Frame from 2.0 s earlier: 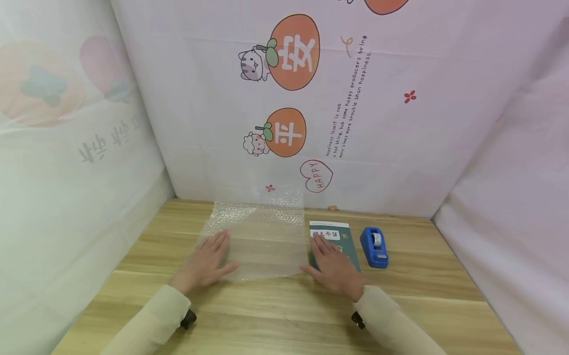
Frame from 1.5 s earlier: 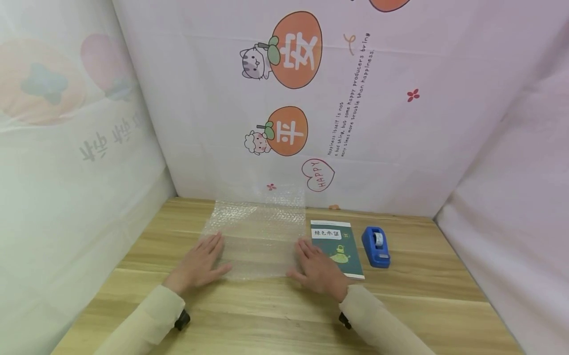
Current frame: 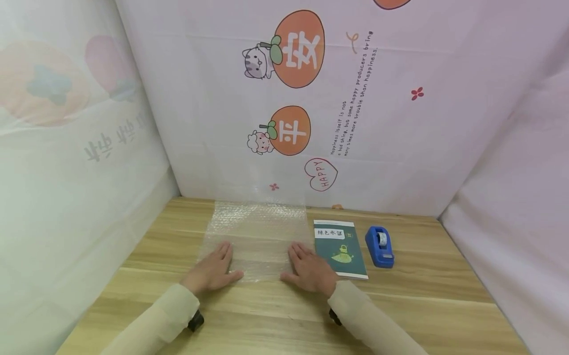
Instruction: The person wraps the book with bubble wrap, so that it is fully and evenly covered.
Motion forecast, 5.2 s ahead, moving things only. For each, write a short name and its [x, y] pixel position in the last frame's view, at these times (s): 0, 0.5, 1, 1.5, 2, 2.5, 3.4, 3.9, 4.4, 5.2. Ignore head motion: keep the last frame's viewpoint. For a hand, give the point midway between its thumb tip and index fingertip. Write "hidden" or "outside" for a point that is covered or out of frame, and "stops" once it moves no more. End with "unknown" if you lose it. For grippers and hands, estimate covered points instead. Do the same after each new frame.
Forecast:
clear bubble wrap sheet: [258, 242] [265, 240] [268, 242] [268, 247] [267, 248] [264, 247] [262, 246] [258, 243] stops
left hand: [242, 260] [252, 259] [259, 260] [248, 248] [250, 249] [244, 253] [240, 252] [250, 244] [293, 242] [322, 253]
right hand: [291, 261] [283, 261] [288, 262] [298, 263] [303, 265] [303, 262] [291, 260] [307, 247] [341, 241] [370, 256]

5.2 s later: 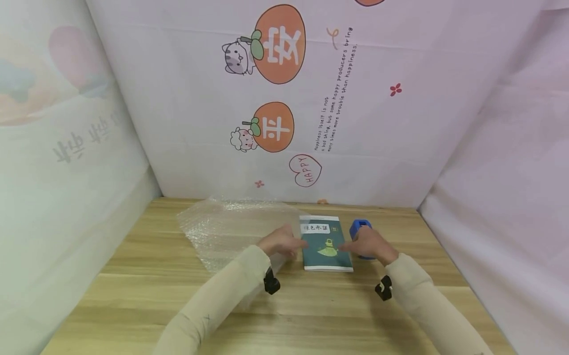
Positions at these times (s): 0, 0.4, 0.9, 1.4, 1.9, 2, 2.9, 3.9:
green paperback book: [325, 243] [325, 243] [324, 243] [323, 243] [324, 243] [324, 243] [325, 241] [334, 230]
left hand: [307, 248] [310, 250] [312, 252] [311, 256] [314, 254] [315, 253] [314, 253] [320, 245]
right hand: [354, 250] [350, 257] [346, 259] [346, 260] [347, 261] [348, 260] [350, 256] [360, 248]

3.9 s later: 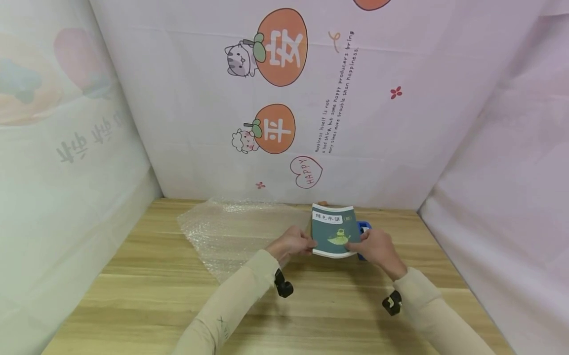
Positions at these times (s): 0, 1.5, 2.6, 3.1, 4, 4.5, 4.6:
green paperback book: [335, 231] [291, 210] [254, 223] [250, 229] stops
left hand: [322, 246] [276, 228] [239, 240] [235, 243] [231, 250] stops
right hand: [361, 249] [312, 225] [274, 238] [271, 241] [270, 245] stops

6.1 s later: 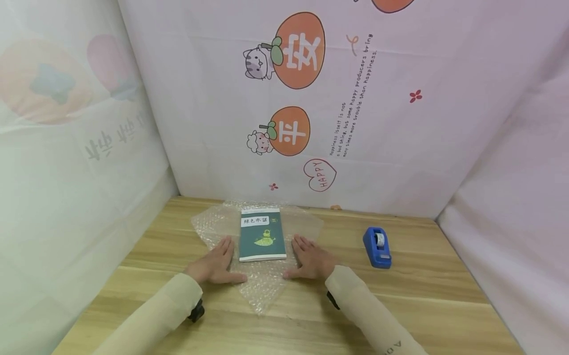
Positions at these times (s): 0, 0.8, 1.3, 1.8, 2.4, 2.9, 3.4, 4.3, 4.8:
clear bubble wrap sheet: [260, 250] [276, 253] [287, 253] [297, 253] [299, 254] [299, 254] [299, 254] [298, 253] [294, 253]
green paperback book: [262, 234] [277, 236] [288, 238] [298, 238] stops
left hand: [245, 259] [260, 261] [271, 261] [280, 260] stops

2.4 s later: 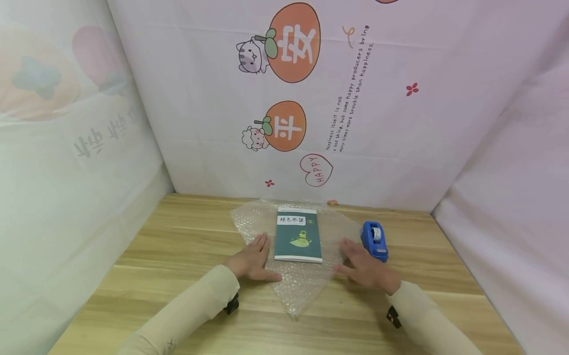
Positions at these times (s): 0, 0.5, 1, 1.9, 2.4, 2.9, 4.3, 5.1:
right hand: [344, 252] [368, 241] [369, 244] [350, 231] [344, 226] [331, 223] [311, 246] [311, 247]

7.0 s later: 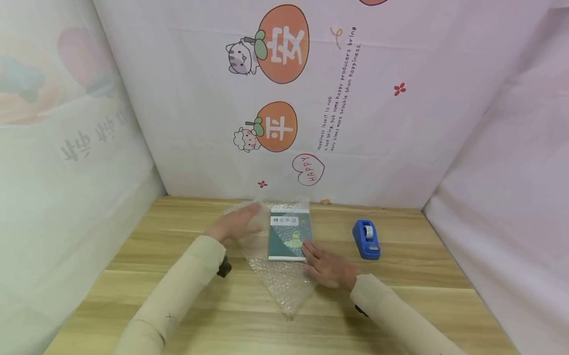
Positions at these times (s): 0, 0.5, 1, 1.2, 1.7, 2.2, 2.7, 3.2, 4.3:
clear bubble wrap sheet: [279, 249] [279, 249] [279, 250] [279, 249] [279, 249] [282, 250] [287, 250] stops
left hand: [267, 215] [235, 202] [229, 215] [233, 220] [244, 225] [251, 222] [265, 214] [280, 217] [294, 229]

